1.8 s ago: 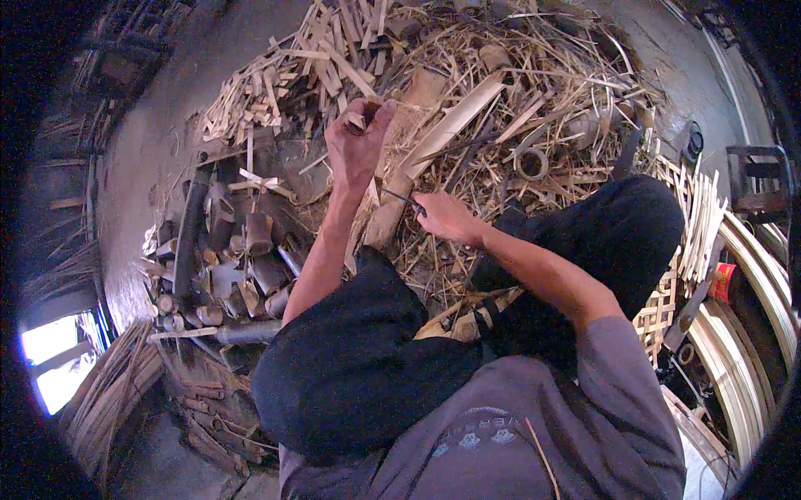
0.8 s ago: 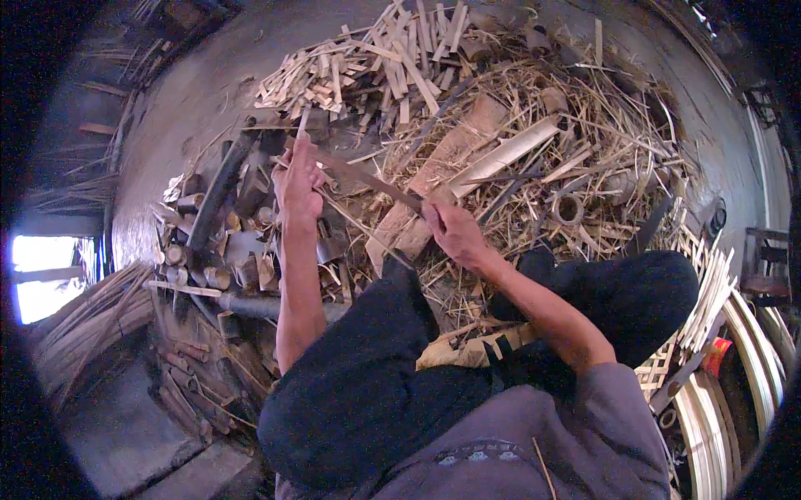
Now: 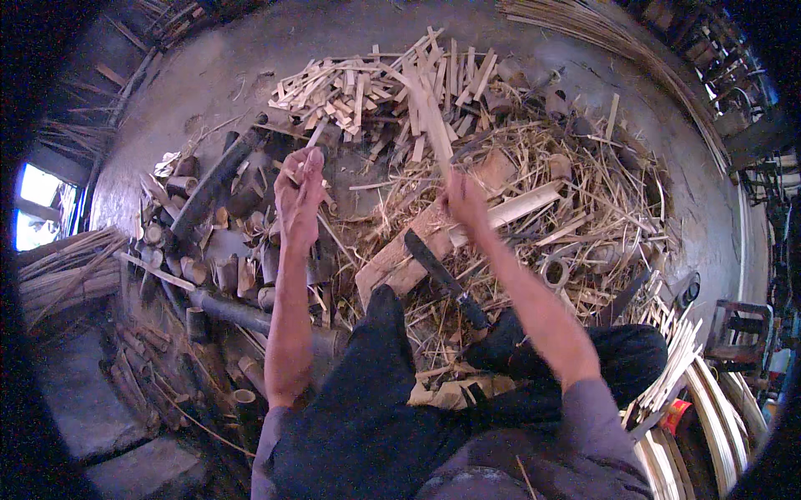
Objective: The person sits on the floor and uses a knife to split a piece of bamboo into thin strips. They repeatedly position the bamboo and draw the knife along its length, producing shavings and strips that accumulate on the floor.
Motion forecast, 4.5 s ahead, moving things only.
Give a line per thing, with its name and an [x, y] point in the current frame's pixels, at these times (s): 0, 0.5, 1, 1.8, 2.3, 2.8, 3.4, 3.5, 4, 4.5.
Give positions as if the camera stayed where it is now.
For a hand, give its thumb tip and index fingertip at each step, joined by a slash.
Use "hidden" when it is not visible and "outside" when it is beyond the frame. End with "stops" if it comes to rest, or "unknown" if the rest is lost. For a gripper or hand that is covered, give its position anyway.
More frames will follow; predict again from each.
long dark-bladed knife: [443, 275] [443, 275] [443, 275] [429, 269] [397, 249] [508, 160] [470, 203] [465, 198] [443, 223] [443, 225]
flat bamboo slat: [328, 230] [347, 229] [366, 220] [347, 255] [374, 229] [341, 218] [379, 209] [387, 209] [438, 240] [440, 240]
left hand: [322, 152]/[325, 157] [294, 184]/[313, 180] [327, 206]/[361, 209] [325, 251]/[329, 256] [372, 245]/[378, 234] [368, 233]/[369, 217] [386, 196]/[387, 186] [390, 203]/[398, 196] [432, 231]/[436, 249] [433, 232]/[435, 248]
right hand: [454, 181]/[457, 189] [449, 305]/[456, 272] [458, 299]/[464, 275] [420, 295]/[432, 300] [432, 283]/[441, 269] [514, 215]/[519, 230] [483, 285]/[492, 232] [475, 283]/[488, 225] [475, 256]/[459, 295] [474, 259]/[459, 295]

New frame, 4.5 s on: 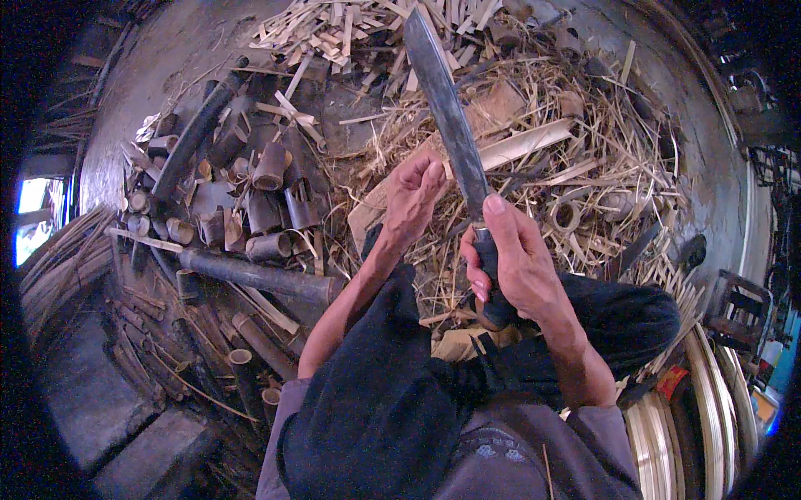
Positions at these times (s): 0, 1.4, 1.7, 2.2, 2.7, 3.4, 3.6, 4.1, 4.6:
long dark-bladed knife: [459, 146] [458, 123] [452, 121] [441, 129] [451, 107] [456, 105] [449, 106] [443, 140] [439, 164]
flat bamboo slat: [446, 171] [459, 159] [460, 163] [462, 174] [461, 137] [467, 128] [460, 140] [464, 155] [453, 155]
left hand: [439, 162]/[440, 181] [455, 148]/[455, 170] [447, 153]/[451, 172] [455, 169]/[464, 177] [469, 147]/[461, 118] [475, 125]/[466, 103] [470, 127]/[461, 105] [463, 131]/[475, 105] [481, 136]/[482, 111]
right hand: [492, 195]/[471, 237] [492, 203]/[479, 169] [481, 201]/[473, 166] [477, 206]/[468, 184] [458, 192]/[462, 156] [449, 177]/[454, 171] [443, 173]/[446, 170] [437, 181]/[437, 180] [434, 193]/[439, 193]

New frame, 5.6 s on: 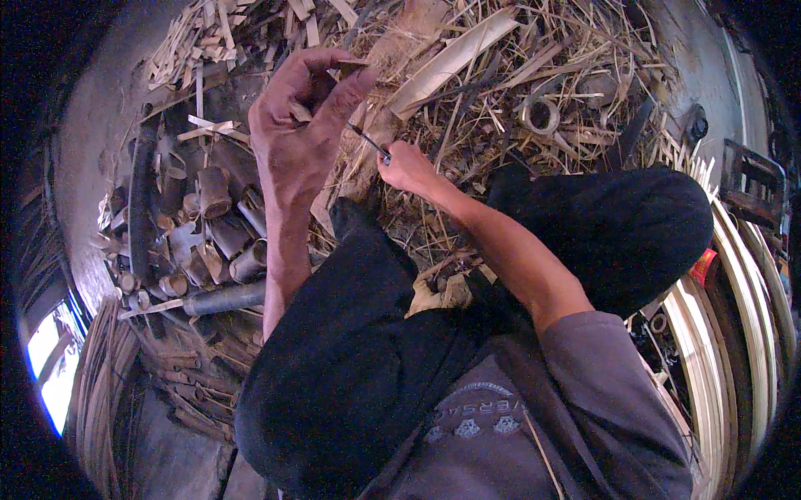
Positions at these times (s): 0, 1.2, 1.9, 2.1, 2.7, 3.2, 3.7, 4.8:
long dark-bladed knife: [362, 134] [372, 162] [391, 164] stops
flat bamboo slat: [328, 117] [275, 167] [232, 199] [259, 207] [290, 190] [302, 200] [326, 201] hidden
left hand: [369, 75]/[351, 65] [179, 191]/[208, 178] [136, 238]/[163, 230] [150, 209]/[171, 212] [190, 196]/[216, 156] [193, 199]/[224, 179] [212, 172]/[250, 165] [369, 179]/[360, 170]
right hand: [378, 156]/[392, 159] [392, 192]/[399, 184] [378, 181]/[386, 125] [338, 205]/[332, 154] [369, 186]/[381, 186] [370, 203]/[377, 204] [388, 226]/[395, 235] [408, 104]/[409, 92]

